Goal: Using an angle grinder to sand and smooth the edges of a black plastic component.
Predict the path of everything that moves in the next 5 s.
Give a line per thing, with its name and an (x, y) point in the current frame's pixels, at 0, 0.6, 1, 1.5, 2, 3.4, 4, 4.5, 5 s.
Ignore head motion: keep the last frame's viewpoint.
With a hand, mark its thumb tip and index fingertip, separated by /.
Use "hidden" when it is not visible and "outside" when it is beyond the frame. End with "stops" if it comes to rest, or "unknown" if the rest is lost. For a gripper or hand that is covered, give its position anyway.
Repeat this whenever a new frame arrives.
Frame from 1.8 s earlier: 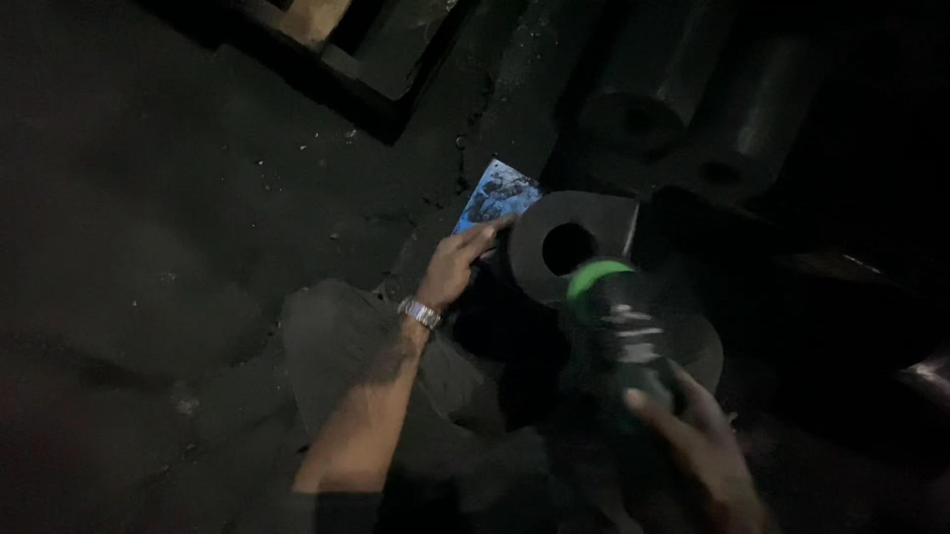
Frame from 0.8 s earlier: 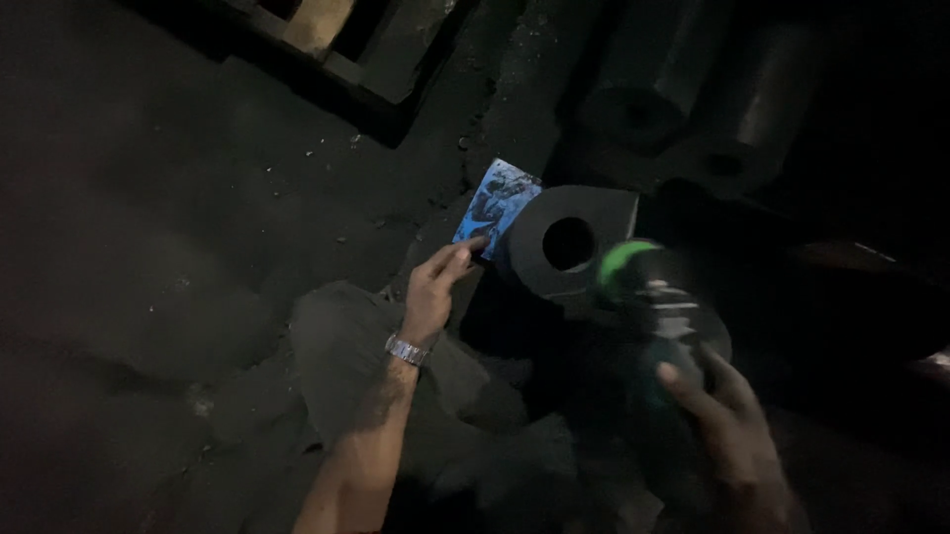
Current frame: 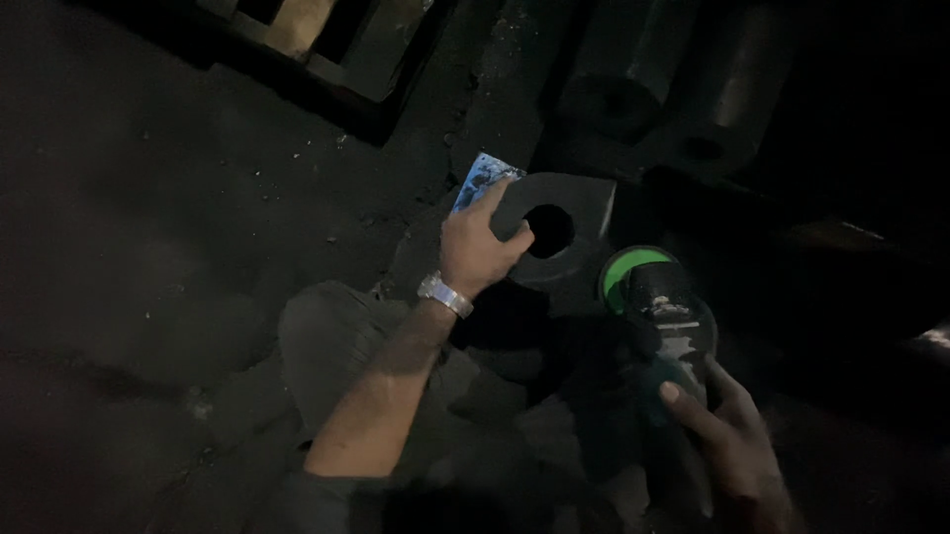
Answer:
angle grinder with green disc: (671, 360) (645, 332) (645, 343) (673, 375) (618, 376) (616, 385) (625, 384) (622, 381) (618, 378)
left hand: (528, 223)/(506, 173) (519, 210)/(511, 170) (502, 192)/(513, 172) (469, 318)/(486, 322) (621, 488)/(612, 446) (614, 501)/(605, 451) (625, 482)/(595, 458) (612, 491)/(600, 456) (602, 480)/(608, 450)
right hand: (654, 383)/(685, 360) (628, 362)/(688, 333) (621, 370)/(655, 344) (662, 398)/(706, 378) (617, 396)/(626, 370) (609, 404)/(614, 381) (618, 406)/(620, 386) (616, 398)/(629, 380) (612, 394)/(631, 381)

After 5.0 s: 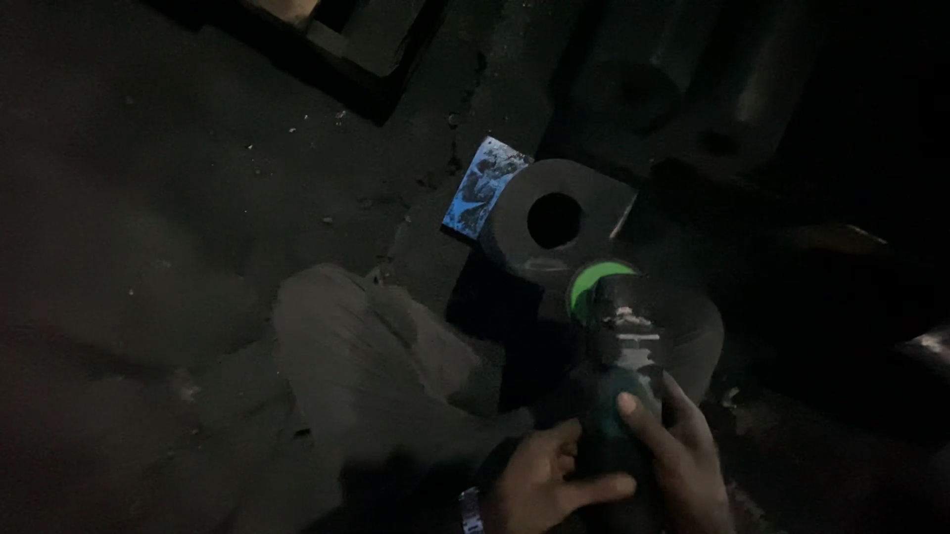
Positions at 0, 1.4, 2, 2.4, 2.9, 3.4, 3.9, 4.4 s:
angle grinder with green disc: (625, 372) (599, 368) (629, 373) (625, 374) (693, 377) (651, 332) (626, 348) (615, 351)
left hand: (601, 474)/(609, 444) (591, 462)/(585, 430) (620, 481)/(609, 438) (628, 469)/(632, 434) (515, 263)/(498, 240) (509, 206)/(496, 177) (504, 203)/(494, 176) (501, 201)/(496, 179)
right hand: (618, 388)/(638, 376) (606, 412)/(596, 380) (624, 391)/(635, 371) (624, 393)/(642, 374) (688, 393)/(692, 376) (634, 351)/(698, 341) (603, 357)/(630, 348) (602, 372)/(636, 353)

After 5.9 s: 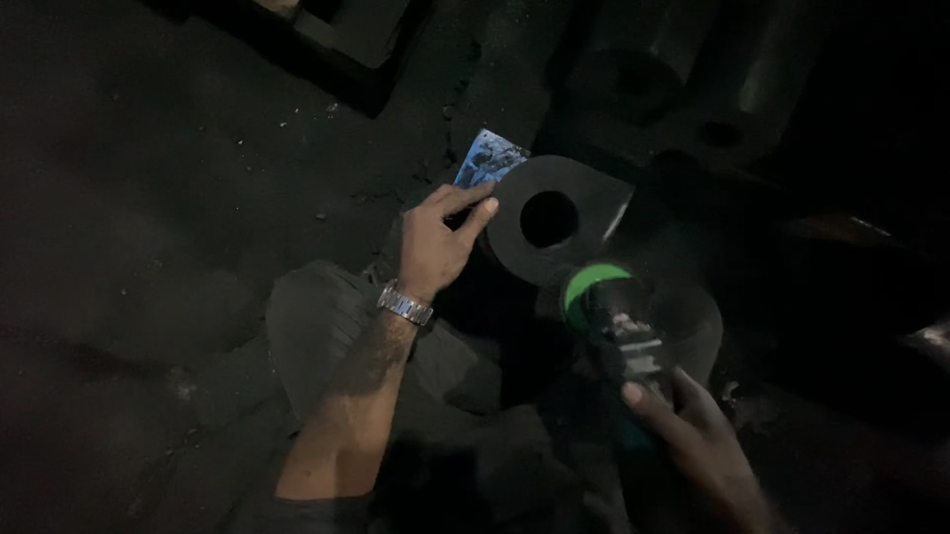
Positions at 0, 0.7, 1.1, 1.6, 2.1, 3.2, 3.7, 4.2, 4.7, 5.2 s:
angle grinder with green disc: (635, 371) (623, 360) (672, 325) (647, 331) (660, 317) (652, 329) (625, 342) (599, 341) (598, 344) (695, 325)
right hand: (617, 382)/(637, 377) (614, 380)/(635, 375) (661, 343)/(718, 332) (640, 375)/(684, 336) (645, 346)/(703, 321) (645, 357)/(690, 331) (618, 369)/(676, 338) (590, 359)/(616, 334) (592, 366)/(622, 339) (682, 341)/(734, 329)

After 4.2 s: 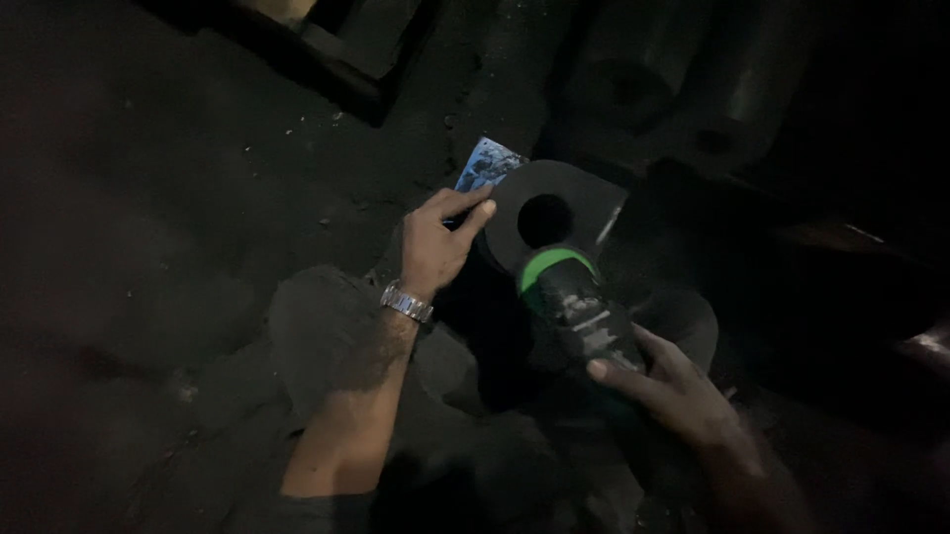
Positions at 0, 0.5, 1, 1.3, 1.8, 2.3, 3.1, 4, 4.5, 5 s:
angle grinder with green disc: (595, 344) (595, 347) (690, 328) (671, 315) (667, 316) (715, 346) (658, 308) (740, 331) (699, 363) (677, 365)
black plastic block with round bore: (546, 234) (546, 236) (541, 241) (542, 240) (539, 241) (537, 236) (537, 236) (537, 236) (533, 226) (531, 218)
left hand: (490, 207)/(486, 187) (490, 210)/(487, 189) (488, 214)/(484, 194) (486, 213)/(483, 192) (484, 211)/(481, 189) (580, 319)/(575, 261) (525, 390)/(520, 365) (537, 330)/(537, 286) (551, 298)/(544, 235) (473, 172)/(455, 205)
right hand: (586, 362)/(613, 337) (589, 369)/(619, 342) (677, 344)/(729, 332) (652, 336)/(702, 319) (674, 364)/(685, 328) (714, 341)/(744, 339) (645, 328)/(703, 311) (737, 323)/(767, 324) (707, 357)/(716, 354) (683, 367)/(720, 375)

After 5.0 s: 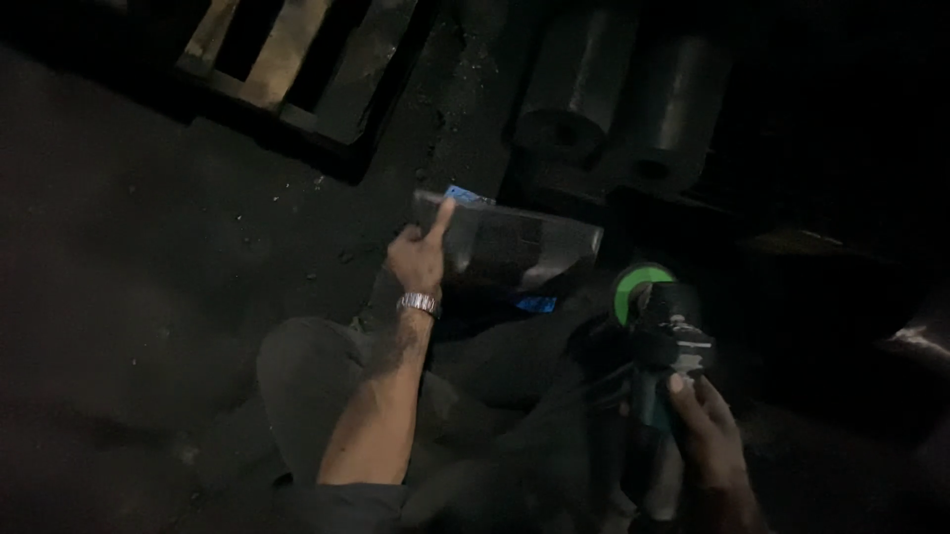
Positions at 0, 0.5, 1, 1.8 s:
angle grinder with green disc: (663, 375) (590, 347) (444, 316) (496, 293)
black plastic block with round bore: (508, 248) (503, 267) (516, 257) (516, 257)
left hand: (449, 211)/(436, 242) (417, 252)/(426, 292) (461, 375)/(454, 378) (515, 335)/(497, 336)
right hand: (668, 376)/(707, 381) (578, 350)/(594, 334) (432, 310)/(444, 300) (488, 270)/(494, 278)

